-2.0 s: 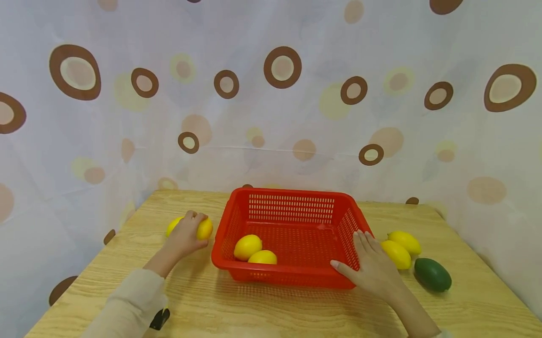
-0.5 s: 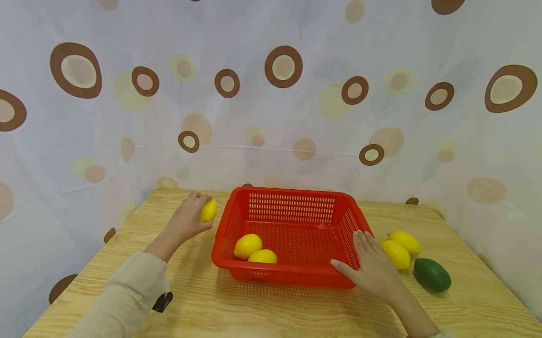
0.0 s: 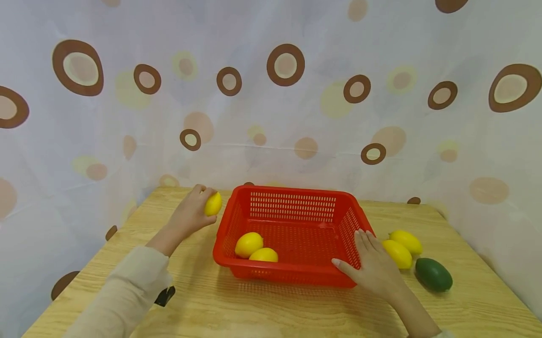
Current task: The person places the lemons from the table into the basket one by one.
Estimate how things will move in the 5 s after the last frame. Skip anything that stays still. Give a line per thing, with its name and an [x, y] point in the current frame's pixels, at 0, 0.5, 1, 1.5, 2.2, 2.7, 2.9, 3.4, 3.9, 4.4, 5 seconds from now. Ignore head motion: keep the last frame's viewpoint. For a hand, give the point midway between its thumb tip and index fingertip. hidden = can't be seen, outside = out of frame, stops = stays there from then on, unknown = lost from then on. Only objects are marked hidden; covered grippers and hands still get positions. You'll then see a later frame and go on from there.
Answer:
yellow lemon: [211, 204] [220, 203] [230, 203] [237, 205] [246, 221] [308, 219] stops
left hand: [224, 204] [234, 203] [243, 203] [249, 205] [254, 214] [253, 215] [252, 214] [244, 209] [234, 205] [223, 206] [213, 212]

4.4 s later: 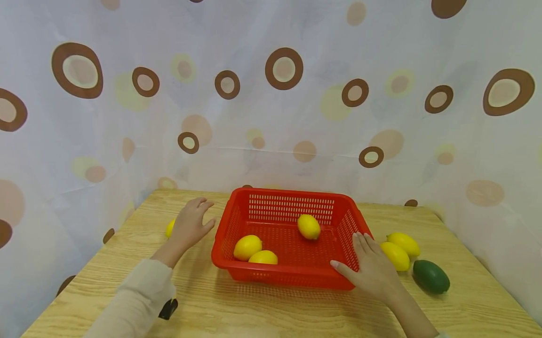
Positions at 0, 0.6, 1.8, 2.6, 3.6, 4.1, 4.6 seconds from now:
yellow lemon: [174, 228] [174, 228] [182, 228] [183, 226] [185, 227] [185, 227] [188, 222]
left hand: [222, 210] [212, 216] [193, 224] [194, 225] [193, 227] [194, 226] [197, 220]

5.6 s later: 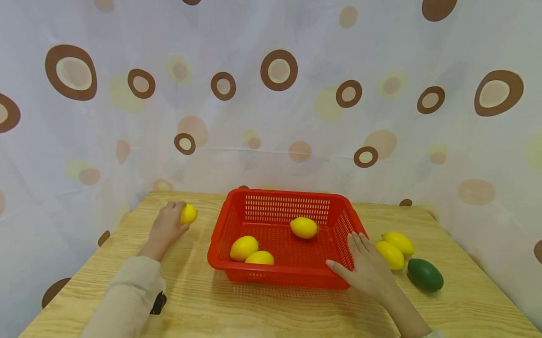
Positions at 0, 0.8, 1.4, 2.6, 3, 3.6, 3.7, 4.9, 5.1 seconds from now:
yellow lemon: [187, 214] [191, 207] [197, 203] [214, 198] [218, 198] [223, 200] [224, 200] [233, 205] [236, 208]
left hand: [195, 213] [198, 206] [204, 202] [221, 198] [225, 198] [233, 199] [234, 199] [245, 203] [247, 205]

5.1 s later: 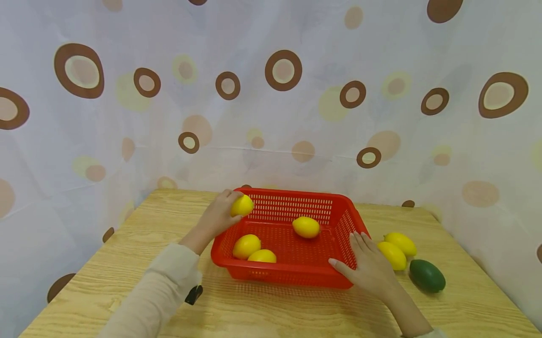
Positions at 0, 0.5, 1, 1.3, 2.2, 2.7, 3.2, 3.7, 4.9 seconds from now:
yellow lemon: [241, 206] [247, 215] [294, 240] stops
left hand: [250, 204] [255, 211] [254, 213] [253, 214] [253, 225] [254, 235] [255, 238] unknown

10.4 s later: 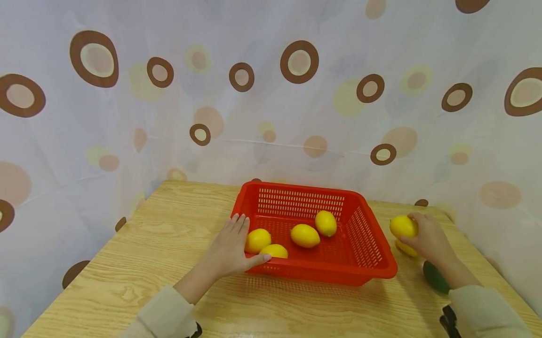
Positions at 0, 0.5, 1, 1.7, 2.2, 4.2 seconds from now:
yellow lemon: [404, 227] [400, 217] [390, 212] [376, 212] [365, 214] [342, 247]
right hand: [405, 225] [400, 216] [391, 211] [377, 210] [367, 212] [350, 231]

